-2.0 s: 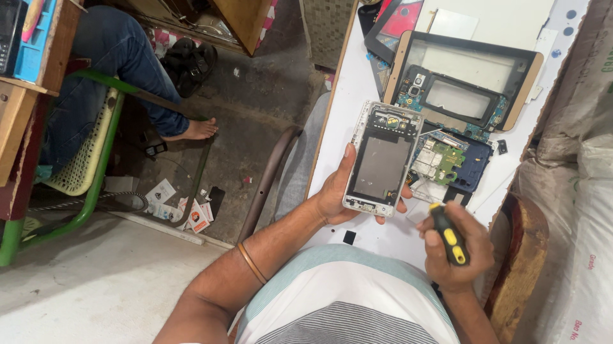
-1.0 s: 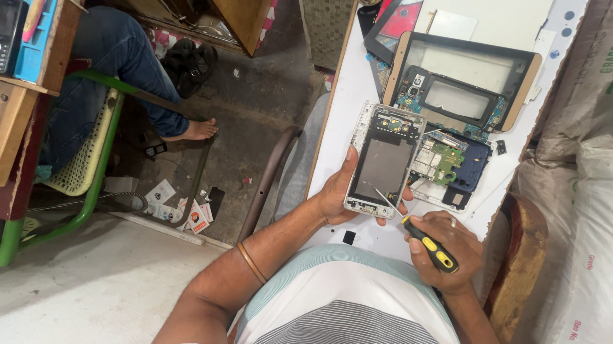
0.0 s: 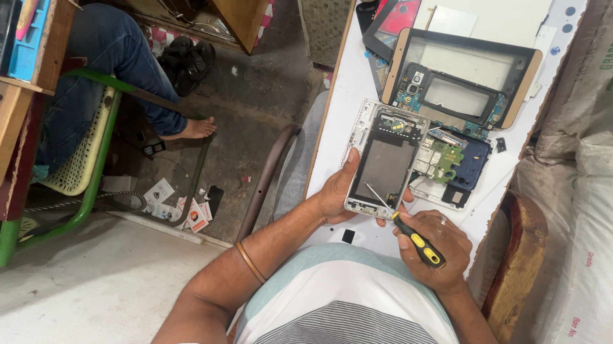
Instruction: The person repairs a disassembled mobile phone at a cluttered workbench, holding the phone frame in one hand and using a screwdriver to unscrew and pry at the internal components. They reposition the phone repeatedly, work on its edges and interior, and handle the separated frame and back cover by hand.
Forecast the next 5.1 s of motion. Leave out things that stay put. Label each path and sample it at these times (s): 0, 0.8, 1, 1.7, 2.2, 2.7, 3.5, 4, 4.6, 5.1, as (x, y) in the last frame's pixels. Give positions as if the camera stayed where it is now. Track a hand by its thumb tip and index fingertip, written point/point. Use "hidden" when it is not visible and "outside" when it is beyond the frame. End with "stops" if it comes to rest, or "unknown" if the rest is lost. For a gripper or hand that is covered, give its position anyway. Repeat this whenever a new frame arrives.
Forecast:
white phone frame: (386, 162) (385, 163) (385, 163) (388, 168) (386, 166) (385, 165) (371, 155) (360, 152) (364, 152) (366, 153)
black and yellow screwdriver: (405, 226) (415, 221) (399, 239) (414, 224) (417, 225) (423, 220) (474, 206) (452, 201) (430, 208) (416, 214)
left hand: (350, 150)/(406, 162) (350, 149)/(406, 163) (350, 149)/(405, 163) (353, 154)/(409, 168) (350, 150)/(407, 164) (348, 150)/(406, 164) (330, 139)/(396, 154) (318, 139)/(392, 148) (319, 138)/(396, 148) (323, 136)/(398, 148)
right hand: (400, 232)/(406, 214) (407, 228)/(414, 209) (395, 245)/(395, 227) (411, 230)/(412, 210) (412, 231)/(413, 212) (411, 228)/(418, 210) (447, 216)/(468, 203) (414, 237)/(435, 199) (411, 252)/(420, 205) (394, 234)/(403, 209)

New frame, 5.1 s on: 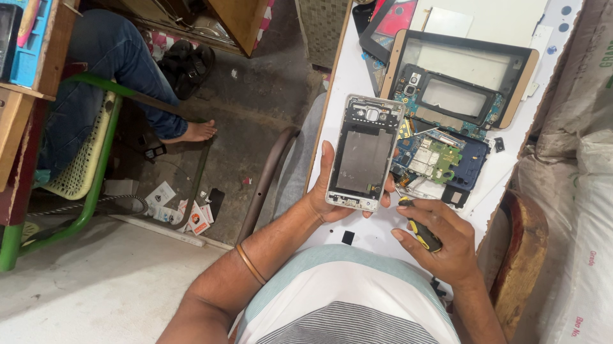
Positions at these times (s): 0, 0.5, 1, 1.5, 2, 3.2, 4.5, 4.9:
white phone frame: (365, 154) (361, 155) (348, 161) (346, 153) (350, 147) (376, 153) (386, 168) (379, 161)
black and yellow screwdriver: (413, 215) (402, 224) (358, 231) stops
black phone chassis with circuit board: (447, 98) (447, 98) (447, 98) (447, 98) (451, 100) (424, 151) (389, 169) (379, 162)
left hand: (322, 138)/(397, 149) (318, 146)/(394, 147) (332, 188)/(376, 138) (325, 171)/(376, 130) (316, 155)/(380, 130) (374, 168)/(395, 134) (364, 178)/(412, 157) (354, 160)/(405, 146)
right hand: (394, 235)/(403, 210) (381, 243)/(387, 214) (373, 245)/(381, 213) (482, 145)/(525, 90) (481, 143)/(498, 79) (446, 190)/(461, 186) (372, 235)/(397, 213) (378, 232)/(385, 202)

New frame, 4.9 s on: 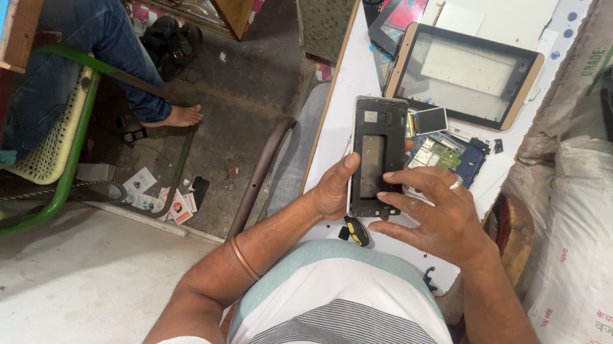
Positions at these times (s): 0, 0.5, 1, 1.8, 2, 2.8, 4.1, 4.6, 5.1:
white phone frame: (377, 157) (380, 160) (408, 187) (403, 164) (403, 161) (392, 158) (409, 217) (411, 193) (408, 189)
black phone chassis with circuit board: (378, 158) (383, 161) (409, 188) (405, 165) (405, 162) (394, 159) (403, 221) (403, 197) (399, 194)
left hand: (353, 155)/(403, 143) (351, 157)/(406, 153) (379, 180)/(410, 212) (392, 213)/(396, 183) (391, 209)/(395, 175) (395, 202)/(385, 144) (385, 208)/(395, 198) (392, 191)/(406, 174) (389, 186)/(401, 173)
right hand: (373, 228)/(383, 198) (378, 227)/(375, 205) (420, 192)/(434, 160) (411, 214)/(413, 183) (410, 210)/(415, 183) (415, 213)/(418, 185) (407, 230)/(422, 209) (410, 201)/(423, 184) (408, 197)/(416, 184)

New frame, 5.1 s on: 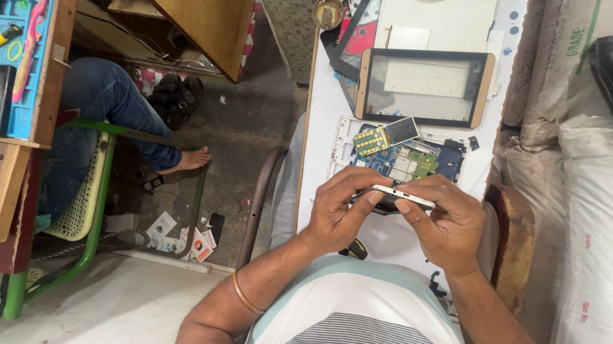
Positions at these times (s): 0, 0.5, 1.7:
white phone frame: (397, 197) (398, 189) (380, 205)
left hand: (377, 197)/(387, 183) (382, 189)/(389, 168) (368, 160)/(372, 158)
right hand: (400, 204)/(405, 191) (402, 193)/(407, 176) (394, 184)/(401, 153)

